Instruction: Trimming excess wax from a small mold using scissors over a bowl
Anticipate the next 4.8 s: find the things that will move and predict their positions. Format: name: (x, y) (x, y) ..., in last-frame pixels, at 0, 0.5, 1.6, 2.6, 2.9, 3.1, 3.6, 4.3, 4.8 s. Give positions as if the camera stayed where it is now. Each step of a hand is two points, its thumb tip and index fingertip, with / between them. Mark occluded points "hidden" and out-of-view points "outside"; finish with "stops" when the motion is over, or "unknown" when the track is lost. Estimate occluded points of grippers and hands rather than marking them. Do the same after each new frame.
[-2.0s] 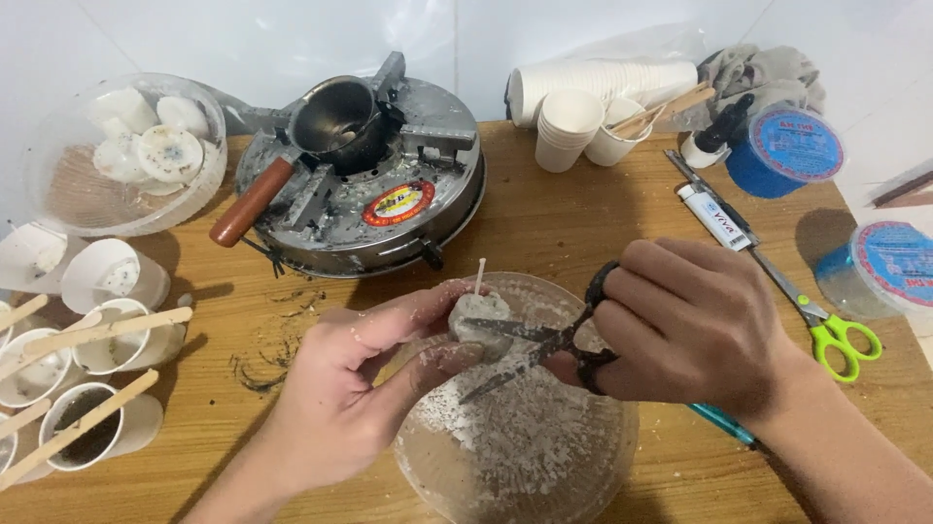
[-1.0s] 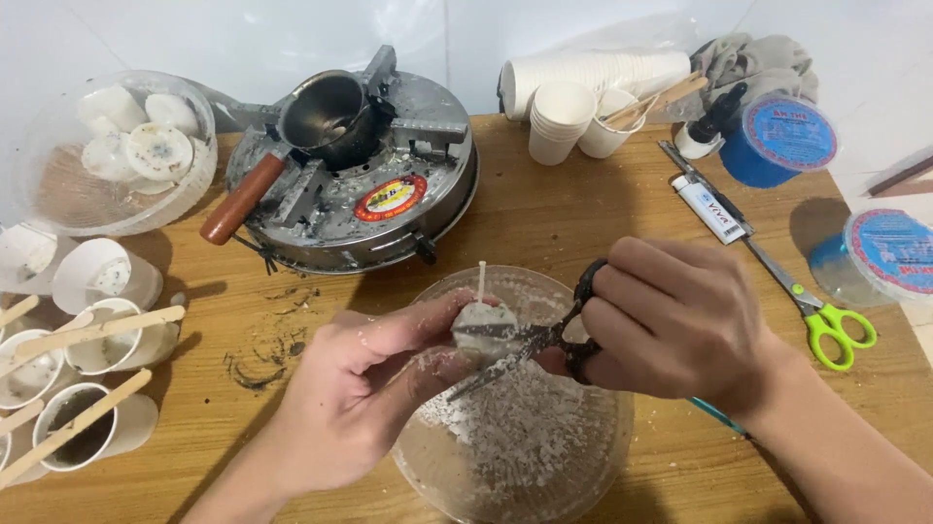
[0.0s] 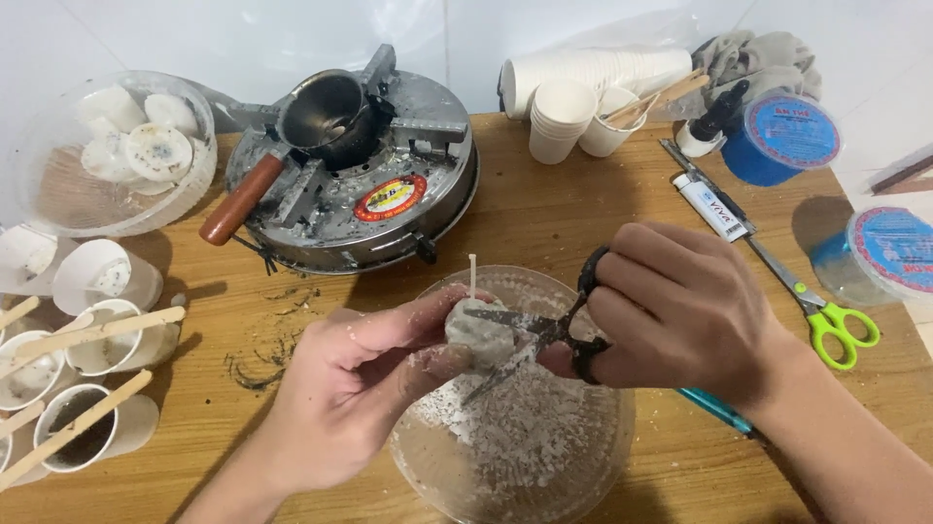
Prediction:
left hand: (460, 359)/(479, 299) (451, 353)/(471, 294) (456, 360)/(471, 301) (463, 359)/(474, 303) (474, 372)/(485, 323) (459, 359)/(471, 301) (470, 365)/(478, 308) (453, 353)/(474, 302) (475, 373)/(487, 312)
right hand: (541, 352)/(634, 324) (547, 334)/(638, 325) (569, 337)/(654, 330) (549, 343)/(639, 335) (543, 349)/(641, 331) (553, 338)/(643, 332) (550, 345)/(644, 330) (568, 331)/(660, 326) (556, 342)/(651, 335)

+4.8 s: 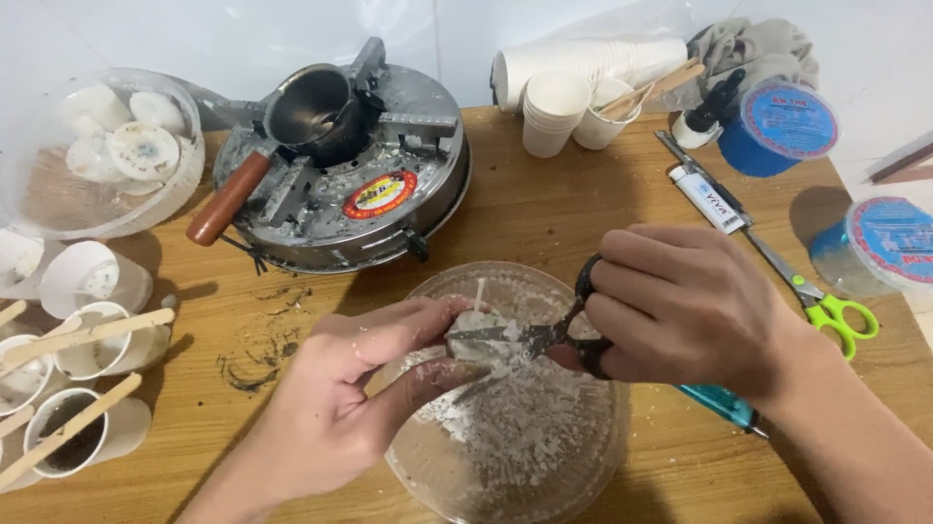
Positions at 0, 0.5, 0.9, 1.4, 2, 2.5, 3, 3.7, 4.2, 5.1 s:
left hand: (466, 374)/(477, 311) (467, 373)/(475, 317) (454, 361)/(465, 301) (458, 366)/(465, 306) (454, 354)/(467, 303) (463, 363)/(472, 308) (462, 369)/(470, 310) (467, 373)/(473, 319) (456, 365)/(466, 327) (458, 359)/(466, 311)
right hand: (548, 341)/(644, 332) (529, 356)/(631, 331) (552, 326)/(639, 320) (547, 327)/(637, 327) (544, 329)/(637, 322) (552, 341)/(644, 323) (537, 345)/(632, 319) (545, 339)/(636, 318) (547, 337)/(638, 312) (534, 342)/(633, 317)

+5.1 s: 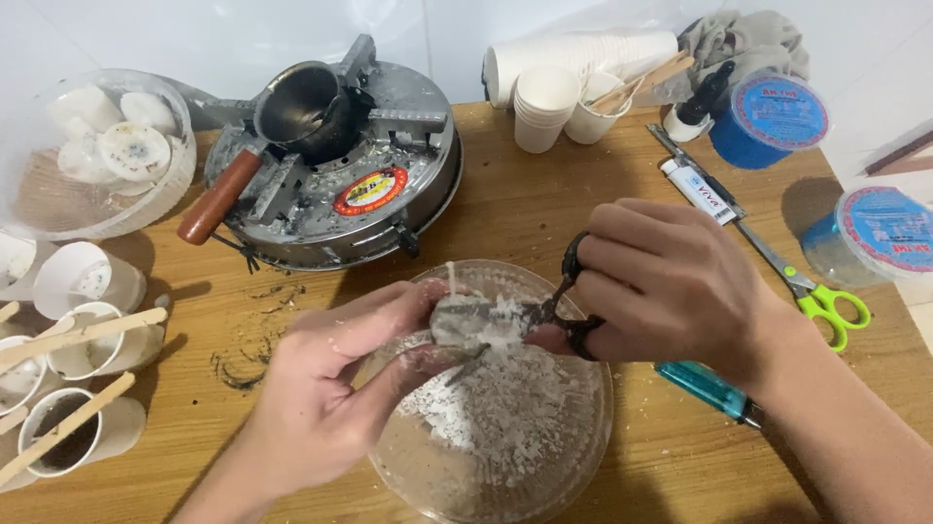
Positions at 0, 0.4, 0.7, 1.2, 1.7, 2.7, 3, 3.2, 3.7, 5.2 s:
small gray-white candle with wick: (461, 322) (460, 318) (458, 319) (449, 312) (461, 318) (460, 328) (465, 335) (465, 345) (469, 345) (421, 298)
black-handled scissors: (541, 313) (535, 318) (535, 319) (536, 312) (539, 317) (543, 315) (535, 329) (533, 333) (540, 328) (526, 312)
left hand: (447, 352)/(455, 305) (445, 348)/(458, 306) (444, 345)/(452, 308) (421, 337)/(424, 283) (446, 349)/(458, 308) (453, 364)/(471, 306) (457, 378)/(474, 293) (457, 385)/(471, 311) (458, 383)/(484, 312) (434, 328)/(405, 263)
right hand: (523, 335)/(621, 308) (535, 323)/(623, 316) (533, 334)/(625, 319) (516, 333)/(620, 320) (528, 328)/(622, 309) (535, 320)/(624, 314) (531, 331)/(630, 321) (547, 332)/(627, 325) (588, 301)/(638, 319) (505, 328)/(610, 331)

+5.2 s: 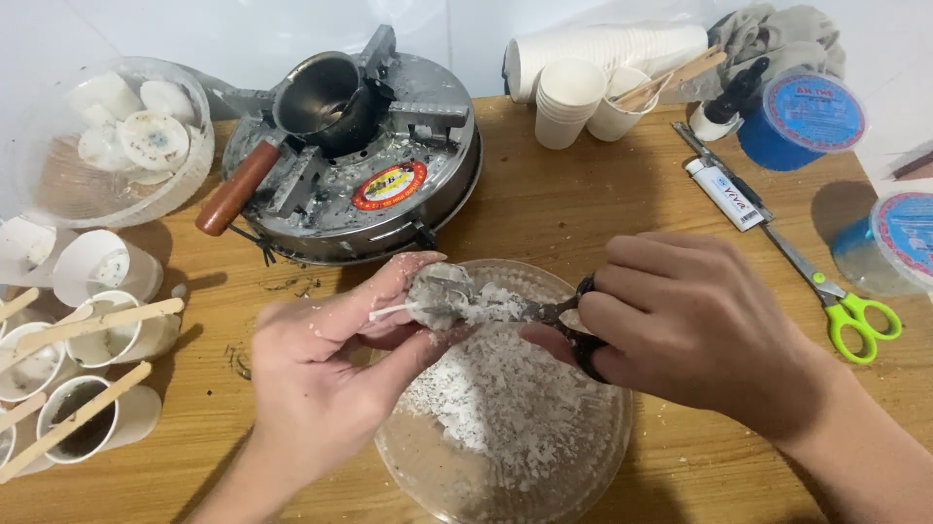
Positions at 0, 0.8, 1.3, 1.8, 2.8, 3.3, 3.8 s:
small gray-white candle with wick: (439, 295) (445, 302) (457, 319) (463, 331) (458, 332) (453, 324) (518, 280)
black-handled scissors: (547, 313) (547, 320) (549, 330) (555, 319) (572, 340) (564, 343) (637, 298)
left hand: (451, 327)/(424, 259) (464, 334)/(441, 266) (465, 350)/(439, 284) (471, 347)/(426, 286) (457, 349)/(430, 290) (455, 336)/(429, 281) (515, 305)/(501, 238)
right hand: (524, 329)/(634, 336) (523, 345)/(628, 343) (520, 369)/(628, 345) (521, 370)/(636, 341) (544, 404)/(660, 361) (534, 394)/(643, 376) (606, 379)/(739, 333)

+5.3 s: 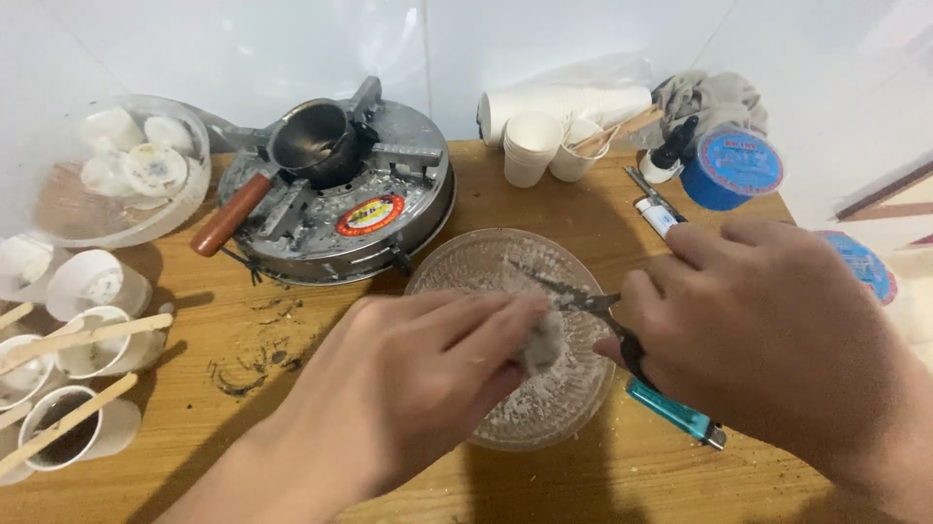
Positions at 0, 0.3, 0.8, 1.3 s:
small gray-white candle with wick: (538, 341) (569, 327) (583, 342) (556, 314)
black-handled scissors: (595, 304) (618, 307) (621, 324) (599, 319)
left hand: (526, 357)/(540, 306) (582, 364)/(572, 329) (588, 364)/(574, 335) (574, 317)/(564, 305)
right hand: (659, 291)/(692, 335) (698, 295)/(731, 353) (683, 308)/(709, 354) (686, 304)/(702, 352)

